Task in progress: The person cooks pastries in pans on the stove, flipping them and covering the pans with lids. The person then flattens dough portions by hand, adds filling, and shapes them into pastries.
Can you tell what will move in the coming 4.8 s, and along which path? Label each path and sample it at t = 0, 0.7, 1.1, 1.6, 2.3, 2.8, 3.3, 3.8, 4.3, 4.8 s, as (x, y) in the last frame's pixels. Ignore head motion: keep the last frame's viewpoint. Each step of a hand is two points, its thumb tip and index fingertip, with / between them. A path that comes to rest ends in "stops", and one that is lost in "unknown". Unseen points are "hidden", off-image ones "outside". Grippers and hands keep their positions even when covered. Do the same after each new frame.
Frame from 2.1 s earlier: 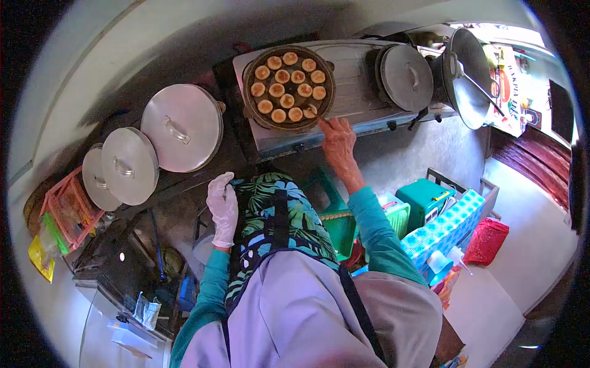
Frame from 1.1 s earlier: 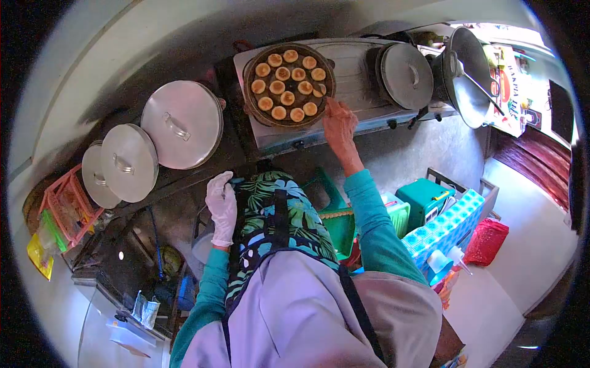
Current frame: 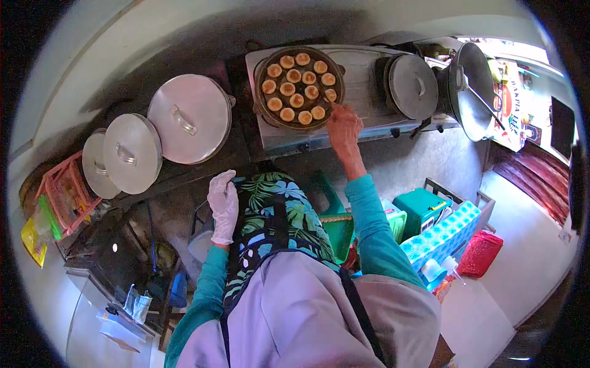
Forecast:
metal fork: (325, 99) (311, 95) (308, 93) (304, 82) (308, 89) (306, 110) (305, 113) (306, 111) (316, 111) (208, 115)
left hand: (228, 184)/(233, 174) (224, 186)/(229, 176) (224, 187)/(227, 177) (223, 189)/(227, 179) (225, 188)/(228, 179) (225, 187)/(229, 177) (230, 184)/(234, 175) (230, 187)/(234, 177) (220, 186)/(224, 178) (166, 206)/(167, 198)
right hand: (333, 115)/(333, 101) (314, 106)/(310, 94) (311, 111)/(311, 94) (308, 96)/(306, 81) (314, 103)/(307, 87) (317, 127)/(312, 112) (316, 129)/(310, 115) (317, 126)/(310, 113) (327, 125)/(326, 114) (209, 137)/(214, 114)

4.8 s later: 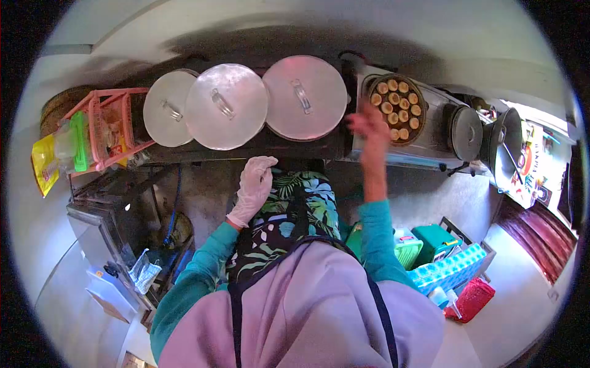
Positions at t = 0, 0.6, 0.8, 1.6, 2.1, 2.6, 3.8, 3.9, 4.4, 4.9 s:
metal fork: (359, 103) (202, 110) (281, 86) (405, 95) (403, 95) (405, 96) (396, 256) (388, 290) (308, 345) (306, 352)
medium aluminium lid: (227, 106) (228, 107) (301, 94) (397, 110) stops
left hand: (267, 170)/(274, 162) (219, 177)/(225, 168) (222, 171)/(228, 162) (243, 168)/(251, 161) (240, 168)/(249, 162) (247, 162)/(256, 156) (350, 227)/(352, 225) (361, 234)/(361, 231) (371, 248)/(369, 248) (361, 279)/(359, 276)
right hand: (356, 121)/(362, 104) (218, 112)/(228, 104) (297, 102)/(309, 100) (400, 109)/(405, 116) (400, 107)/(405, 113) (404, 109)/(408, 114) (381, 264)/(386, 262) (375, 293)/(381, 292) (307, 344)/(304, 341) (300, 351)/(301, 352)

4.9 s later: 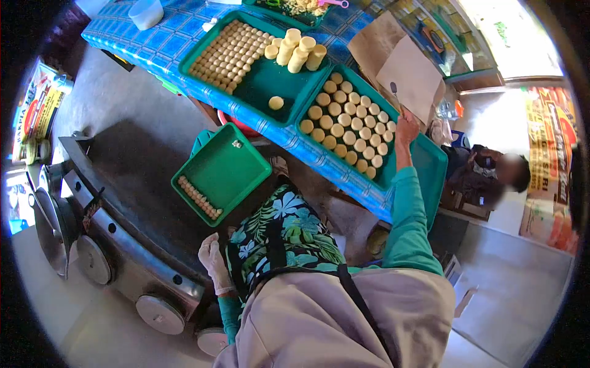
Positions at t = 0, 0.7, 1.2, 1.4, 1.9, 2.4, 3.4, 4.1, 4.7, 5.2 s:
left hand: (214, 243)/(216, 235) (209, 240)/(210, 231) (191, 266)/(187, 261) (192, 273)/(191, 271) (173, 286)/(178, 281) (171, 290)/(174, 285) (170, 291)/(174, 286) (170, 291)/(174, 286) (170, 290)/(174, 286) (173, 282)/(181, 276)
right hand: (400, 114)/(403, 108) (319, 200)/(314, 200) (311, 190)/(307, 190) (312, 186)/(309, 186) (315, 183)/(312, 183) (318, 184)/(316, 183) (320, 182)/(318, 181) (323, 181)/(322, 180) (321, 183)/(320, 181) (318, 185)/(318, 184)

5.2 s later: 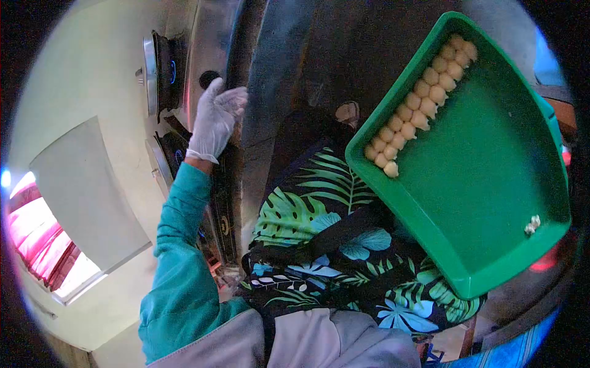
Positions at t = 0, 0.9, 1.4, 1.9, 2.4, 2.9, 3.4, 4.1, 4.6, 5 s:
green plastic tray: (461, 156) (461, 156) (480, 141) (437, 170) (445, 160) stops
teal plastic stool: (549, 115) (434, 168) (428, 157) (376, 172) hidden hidden hidden hidden hidden hidden
dough portion: (391, 169) (391, 169) (391, 169) (391, 169) (348, 165) (418, 212) (417, 221) (400, 216) (421, 213) (421, 210)
left hand: (218, 79)/(241, 88) (404, 161)/(430, 166) (390, 145)/(427, 143) (350, 179)/(343, 170) (242, 195)/(253, 189) (386, 227)/(407, 209) (387, 232)/(398, 232) (389, 232)/(394, 229) (397, 247)/(415, 218) (391, 241)/(411, 214)
right hand: (423, 296)/(426, 293) (394, 332)/(402, 329) (403, 319)/(411, 323) (388, 262)/(390, 253) (336, 167)/(349, 163) (430, 206)/(435, 203) (458, 203)/(464, 183) (435, 173)/(424, 141) (430, 254)/(425, 225) (435, 242)/(433, 213)

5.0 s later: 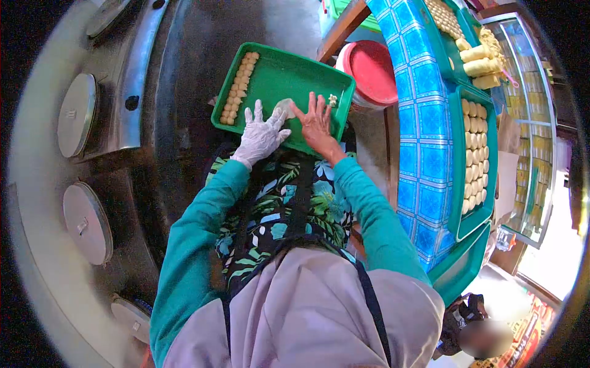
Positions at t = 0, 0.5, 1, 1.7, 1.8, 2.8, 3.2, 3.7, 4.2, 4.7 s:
yellow filling disc: (452, 63) (452, 63) (452, 63) (452, 63) (452, 63) (289, 104) (283, 107) (284, 109) (288, 106) (297, 115)
left hand: (285, 134)/(282, 112) (286, 128)/(280, 104) (294, 131)/(292, 107) (290, 113)/(286, 92) (271, 115)/(266, 106) (276, 104)/(270, 107) (273, 109)/(271, 107) (271, 105)/(272, 107) (280, 102)/(283, 99) (292, 105)/(295, 102)
right hand: (307, 118)/(291, 104) (302, 117)/(288, 103) (318, 128)/(306, 110) (478, 72)/(476, 66) (454, 58)/(453, 52) (284, 102)/(287, 96) (284, 107)/(287, 103) (283, 110)/(284, 104) (293, 104)/(292, 101) (304, 107)/(302, 109)

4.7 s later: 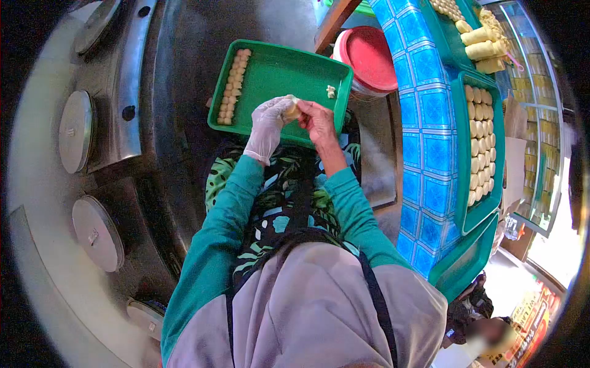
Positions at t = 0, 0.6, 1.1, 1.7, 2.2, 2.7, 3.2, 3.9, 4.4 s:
dough portion: (291, 109) (295, 115) (300, 137) (304, 147) (308, 141) (306, 137) (310, 142) (307, 134) (305, 138)
left hand: (287, 101)/(290, 97) (292, 112)/(297, 107) (306, 129)/(304, 111) (309, 135)/(313, 120) (311, 131)/(314, 119) (310, 134)/(315, 126) (308, 134)/(315, 132) (304, 129)/(309, 121) (305, 132)/(309, 129)
right hand: (300, 101)/(299, 104) (317, 122)/(319, 111) (311, 133)/(310, 120) (315, 146)/(313, 128) (318, 141)/(314, 123) (325, 120)/(301, 116) (316, 136)/(314, 126) (315, 143)/(319, 133) (312, 138)/(314, 130)

